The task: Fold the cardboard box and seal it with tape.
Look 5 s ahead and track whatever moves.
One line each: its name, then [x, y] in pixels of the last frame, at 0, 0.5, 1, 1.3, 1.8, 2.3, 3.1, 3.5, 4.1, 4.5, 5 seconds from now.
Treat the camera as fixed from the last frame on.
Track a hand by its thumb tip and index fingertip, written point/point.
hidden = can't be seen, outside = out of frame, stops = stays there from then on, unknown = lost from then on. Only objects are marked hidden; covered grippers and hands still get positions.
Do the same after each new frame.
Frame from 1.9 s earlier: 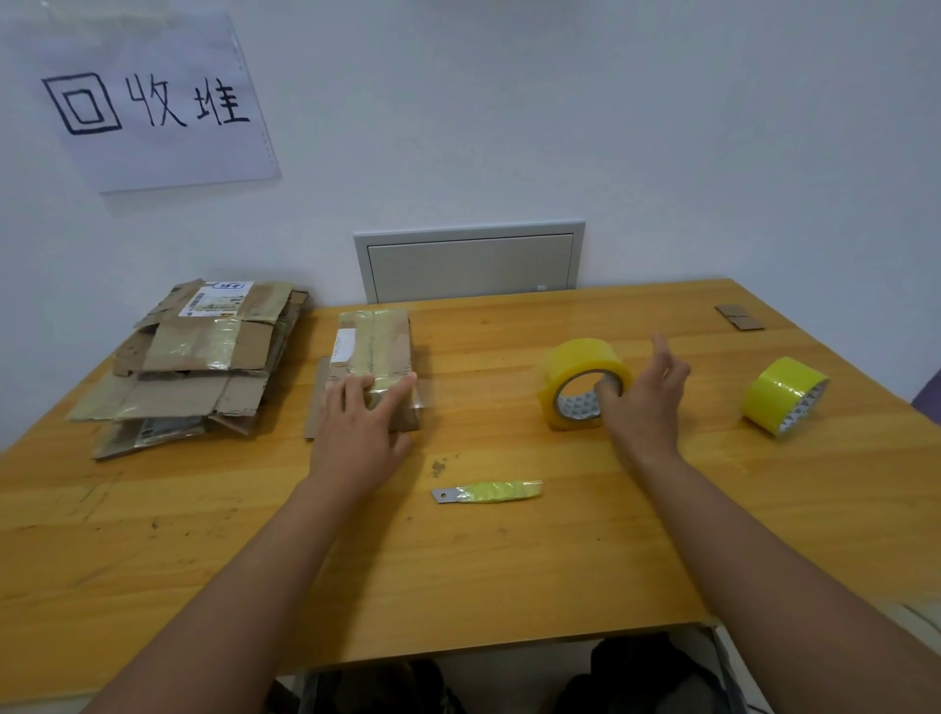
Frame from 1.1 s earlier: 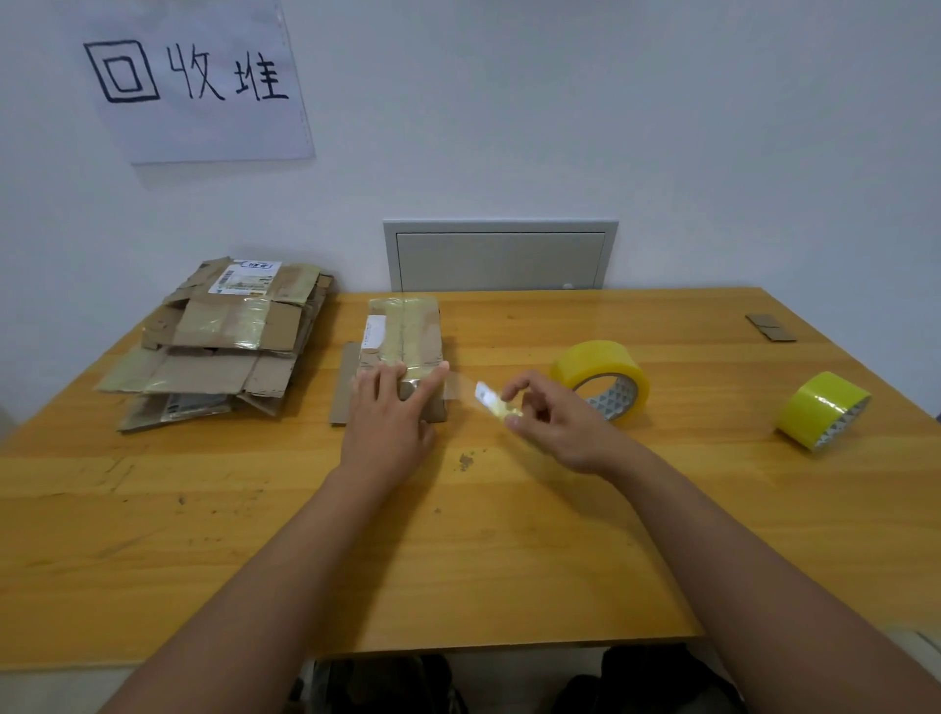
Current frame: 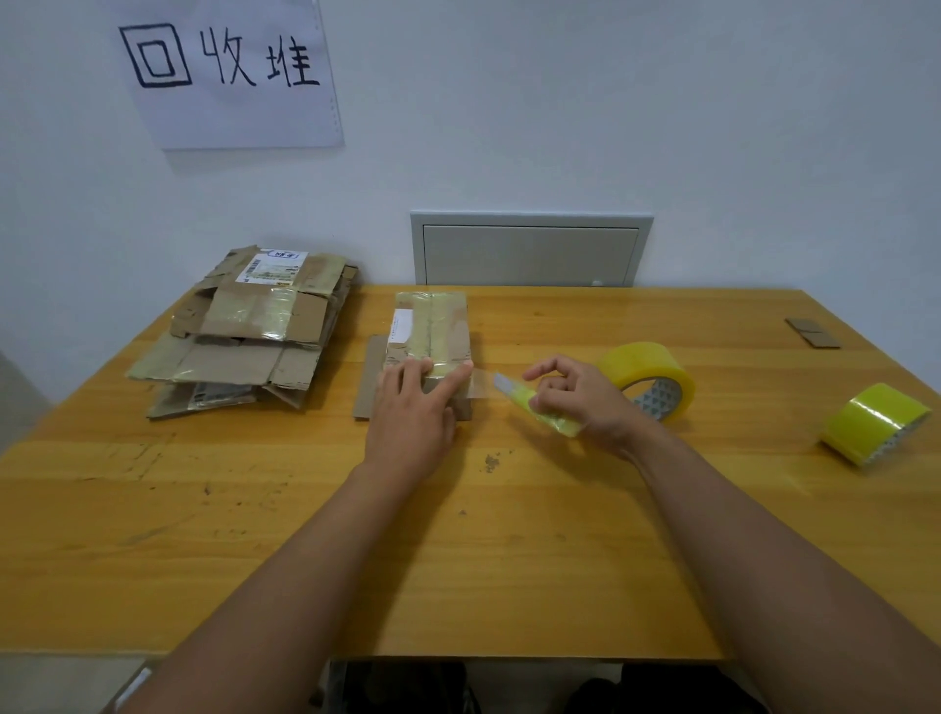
small cardboard box with white label: [428, 345] [428, 344] [429, 344] [428, 345] [430, 345] [431, 349] [419, 365] stops
cutter blade with yellow taped handle: [535, 405] [519, 411] [531, 447] [525, 496] stops
left hand: [446, 406]/[459, 360] [443, 410]/[459, 359] [443, 410]/[459, 358] [441, 409]/[458, 358] [431, 400]/[437, 372] [425, 411]/[432, 361] [384, 391]/[382, 371] [381, 385]/[385, 373] [386, 395]/[375, 369] [384, 397]/[372, 367] [398, 389]/[379, 378]
right hand: [532, 402]/[526, 381] [518, 413]/[515, 403] [528, 445]/[520, 434] [530, 493]/[520, 485] [490, 396]/[482, 377] [466, 410]/[462, 369] [480, 403]/[468, 404] [454, 402]/[467, 402] [473, 393]/[474, 410] [454, 398]/[468, 425] [454, 399]/[470, 391]

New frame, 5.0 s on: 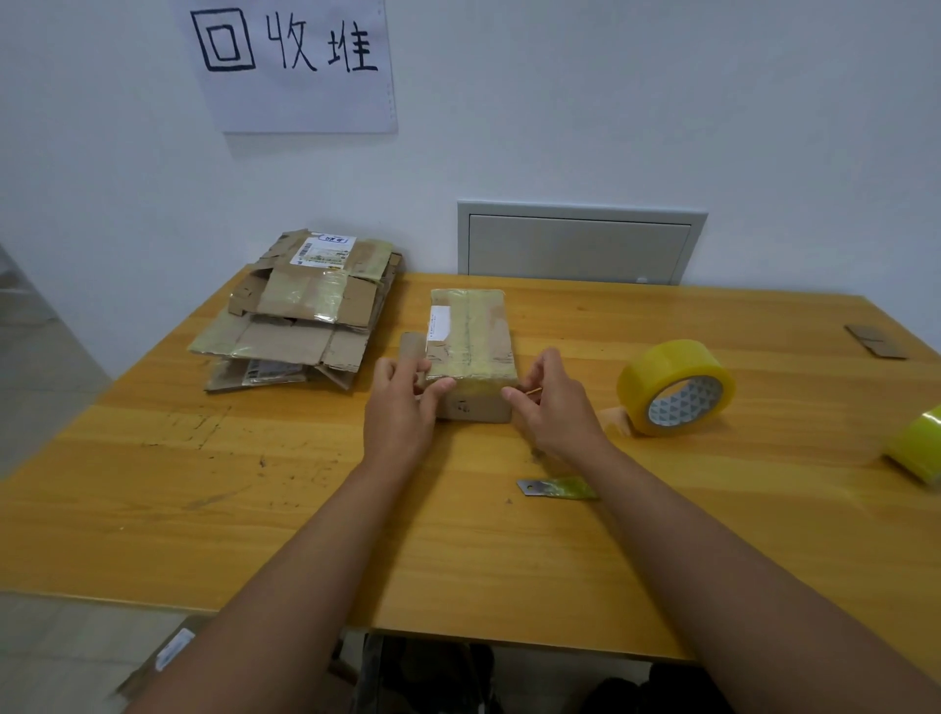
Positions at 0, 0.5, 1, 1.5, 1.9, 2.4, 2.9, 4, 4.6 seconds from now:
small cardboard box with white label: [469, 353] [469, 350] [470, 352] [471, 352] [477, 355] [479, 358] [478, 374] [482, 350] [493, 353]
left hand: [449, 376]/[430, 364] [456, 390]/[446, 377] [438, 385]/[440, 370] [433, 384]/[443, 370] [422, 375]/[432, 354] [420, 349]/[419, 343] [402, 335]/[405, 339] [380, 335]/[402, 356] [469, 385]/[417, 342]
right hand: [504, 389]/[519, 382] [489, 385]/[494, 379] [511, 385]/[493, 366] [535, 390]/[498, 360] [505, 401]/[482, 371] [529, 312]/[529, 316] [534, 315]/[542, 335] [564, 331]/[550, 357] [511, 359]/[563, 333]

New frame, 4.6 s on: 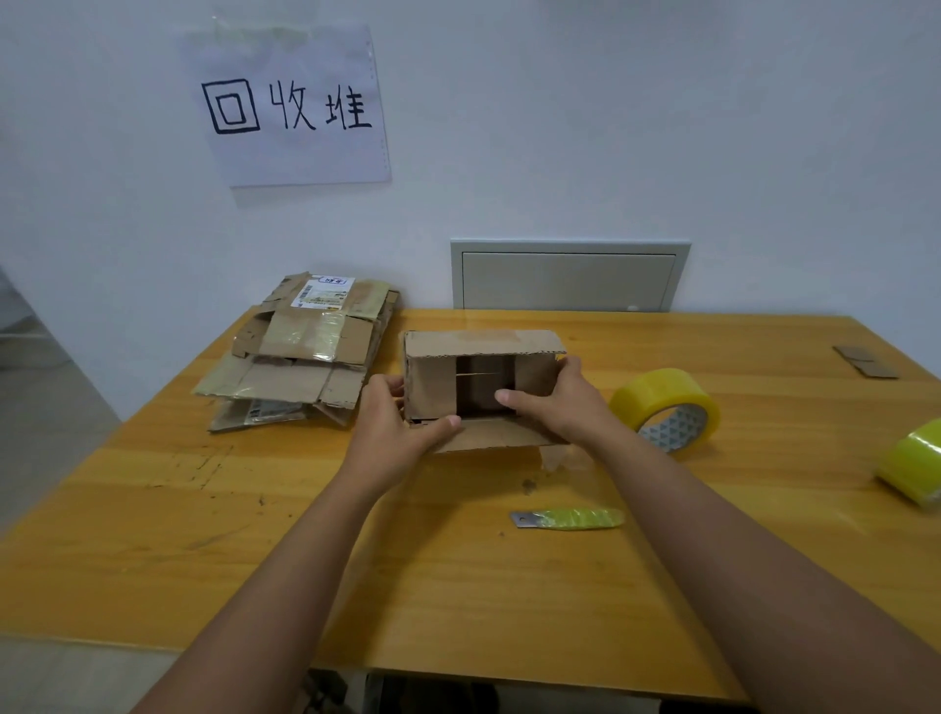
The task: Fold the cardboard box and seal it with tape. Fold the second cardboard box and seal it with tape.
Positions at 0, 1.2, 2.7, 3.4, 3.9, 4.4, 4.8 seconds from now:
small cardboard box with white label: [482, 387] [540, 259] [679, 291] stops
brown cardboard box with shipping label and old tape: [322, 318] [322, 318] [322, 318] [322, 318] [322, 318] [344, 324] [349, 306]
left hand: [459, 419]/[408, 379] [442, 312]/[446, 291] [651, 346]/[653, 309] [539, 359]/[536, 329] [328, 405]/[323, 374] [328, 365]/[341, 313] [303, 336]/[323, 297]
right hand: [499, 393]/[550, 365] [610, 319]/[609, 273] [674, 349]/[698, 310] [560, 308]/[562, 262] [378, 451]/[386, 411] [377, 453]/[384, 422] [377, 453]/[386, 423]

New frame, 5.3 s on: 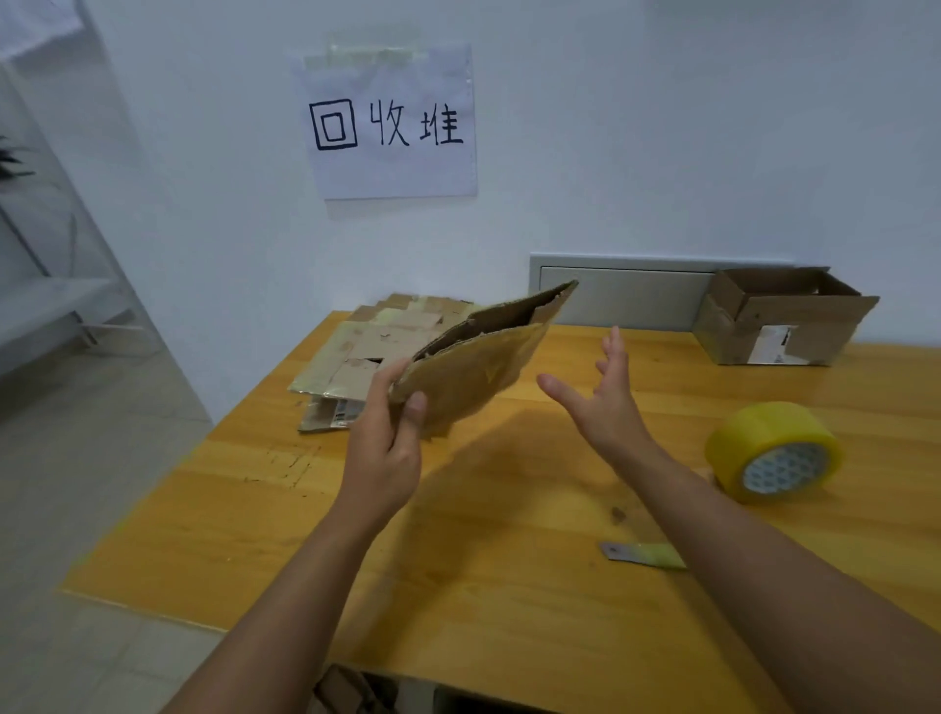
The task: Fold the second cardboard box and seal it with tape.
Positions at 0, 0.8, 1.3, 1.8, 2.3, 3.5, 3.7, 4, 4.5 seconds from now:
brown cardboard box with shipping label and old tape: [473, 365] [497, 420] [509, 423] [508, 422] [515, 459] [518, 451] [526, 444] [541, 433] [545, 432]
large amber packing tape roll: [773, 452] [773, 452] [773, 452] [773, 452] [773, 452] [773, 452] [767, 461] [756, 457] [738, 458]
left hand: [420, 391]/[423, 364] [475, 430]/[446, 378] [475, 416]/[470, 380] [466, 390]/[447, 349] [470, 418]/[477, 415] [543, 466]/[519, 424] [554, 458]/[530, 417] [575, 442]/[548, 406] [573, 439]/[548, 404]
right hand: [540, 377]/[607, 328] [556, 436]/[588, 356] [564, 422]/[571, 365] [573, 383]/[600, 327] [573, 409]/[571, 411] [640, 407]/[632, 379] [700, 431]/[704, 408] [703, 445]/[719, 425] [699, 426]/[715, 417]

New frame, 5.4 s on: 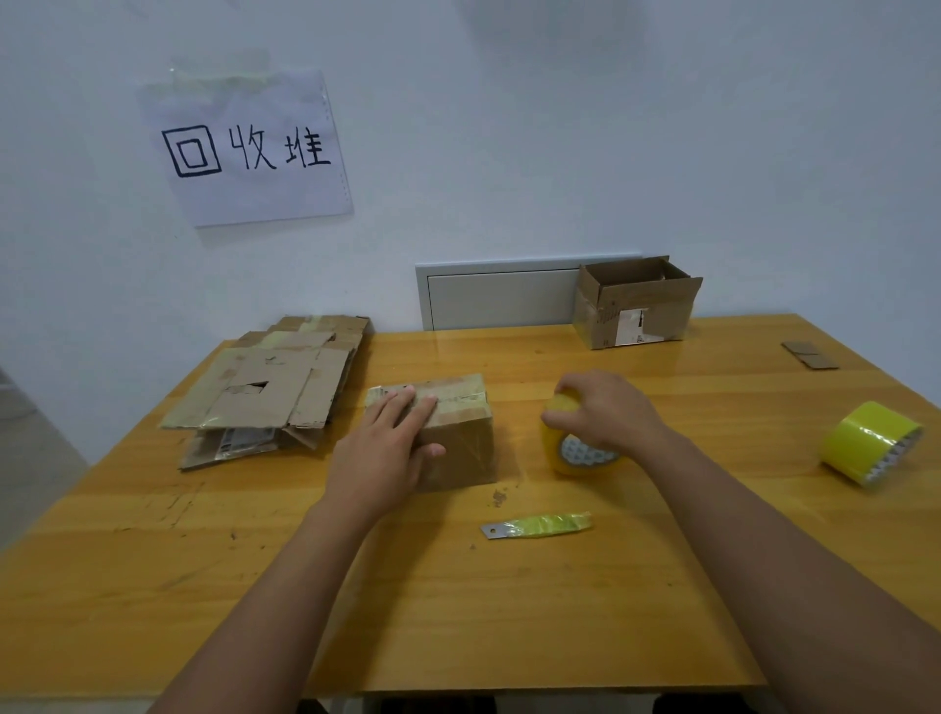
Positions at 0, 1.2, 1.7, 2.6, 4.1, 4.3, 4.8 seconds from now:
brown cardboard box with shipping label and old tape: [431, 431] [474, 441] [474, 441] [474, 441] [474, 441] [468, 437] [465, 431]
large amber packing tape roll: [584, 433] [498, 361] [496, 360] [497, 366] [493, 366] [483, 360] [495, 355]
left hand: [439, 441]/[427, 391] [436, 366]/[447, 393] [419, 369]/[430, 378] [387, 375]/[396, 395] [402, 410]/[403, 408] [411, 385]/[414, 372] [444, 412]/[405, 371]
right hand: [541, 411]/[554, 391] [482, 309]/[498, 309] [512, 380]/[528, 344] [525, 375]/[535, 358] [516, 380]/[533, 352] [507, 372]/[526, 347] [521, 358]/[532, 323]

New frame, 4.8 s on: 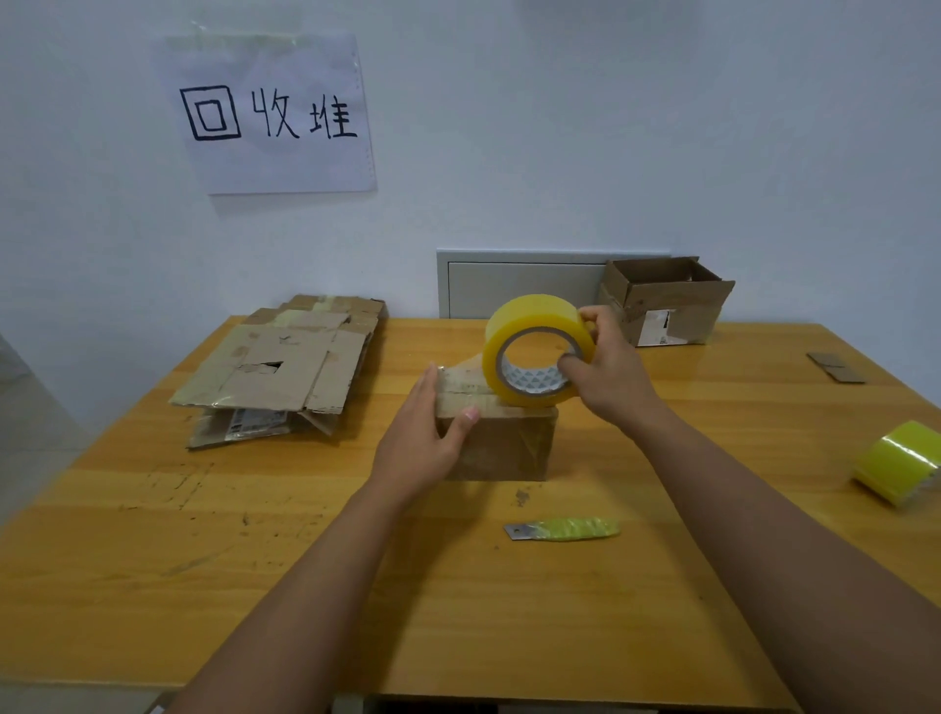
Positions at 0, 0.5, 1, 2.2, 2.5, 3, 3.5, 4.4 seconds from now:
brown cardboard box with shipping label and old tape: [493, 427] [492, 425] [489, 424] [481, 419] [480, 420] [476, 419] [475, 418] [446, 417]
large amber packing tape roll: [537, 350] [539, 350] [562, 348] [599, 360] [601, 386] [603, 393] [674, 431] [694, 428]
left hand: [474, 406]/[432, 360] [472, 405]/[458, 361] [473, 406]/[469, 362] [531, 419]/[512, 364] [539, 426]/[521, 380] [554, 421]/[540, 375] [559, 423]/[556, 385] [512, 413]/[517, 377]
right hand: [558, 354]/[571, 318] [544, 371]/[561, 354] [586, 347]/[595, 337] [618, 374]/[633, 364] [617, 402]/[631, 390] [608, 418]/[630, 402] [689, 441]/[707, 412] [718, 435]/[734, 413]

